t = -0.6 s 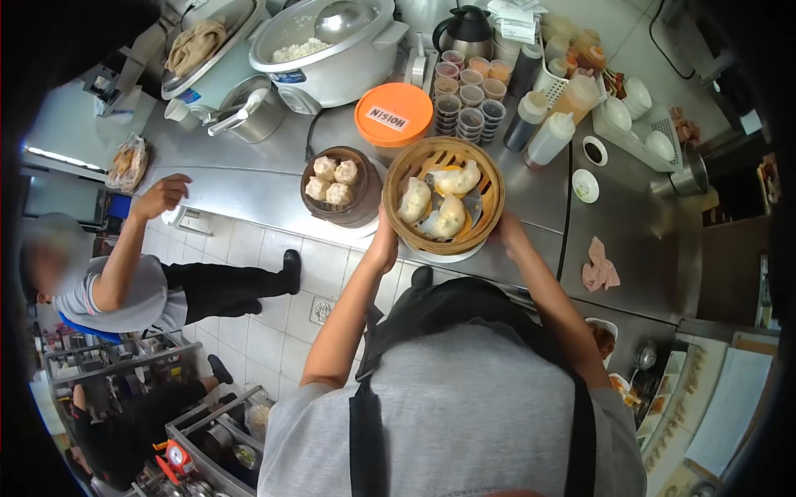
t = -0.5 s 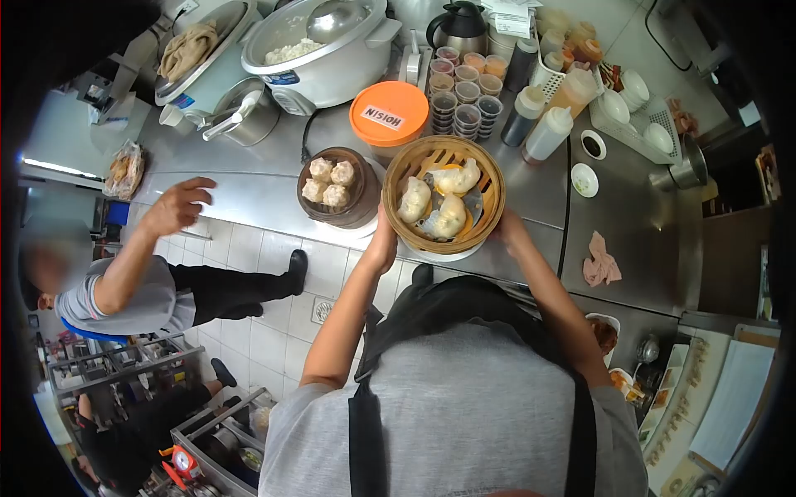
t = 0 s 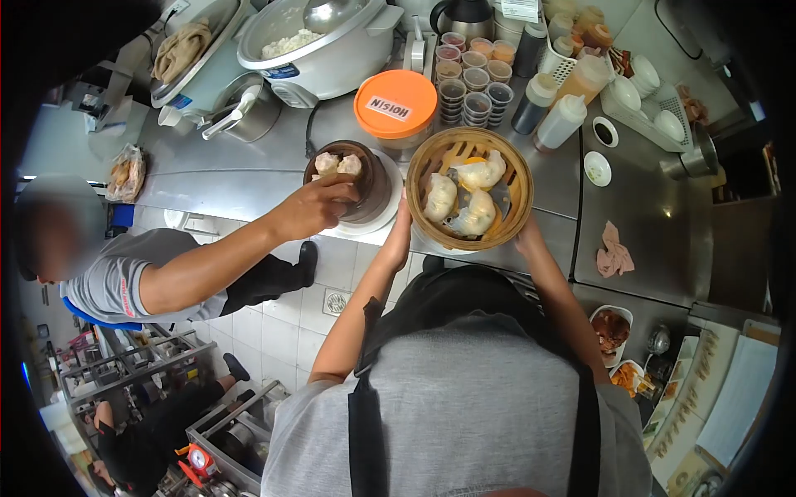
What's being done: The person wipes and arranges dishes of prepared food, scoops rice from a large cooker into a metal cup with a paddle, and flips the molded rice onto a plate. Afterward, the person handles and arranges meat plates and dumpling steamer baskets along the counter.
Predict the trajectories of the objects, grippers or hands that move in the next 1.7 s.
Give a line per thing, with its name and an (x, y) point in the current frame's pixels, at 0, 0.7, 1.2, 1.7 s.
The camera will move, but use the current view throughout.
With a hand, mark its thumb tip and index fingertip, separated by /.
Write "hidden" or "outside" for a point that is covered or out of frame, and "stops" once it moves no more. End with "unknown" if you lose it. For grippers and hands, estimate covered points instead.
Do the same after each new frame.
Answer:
bamboo dumpling steamer on a white plate: (469, 190) (501, 192) (577, 197) (551, 198)
left hand: (404, 194)/(415, 181) (431, 178)/(450, 177) (547, 155)/(552, 161) (545, 152)/(542, 155)
right hand: (515, 193)/(501, 192) (540, 201)/(526, 194) (593, 227)/(588, 217) (581, 230)/(572, 222)

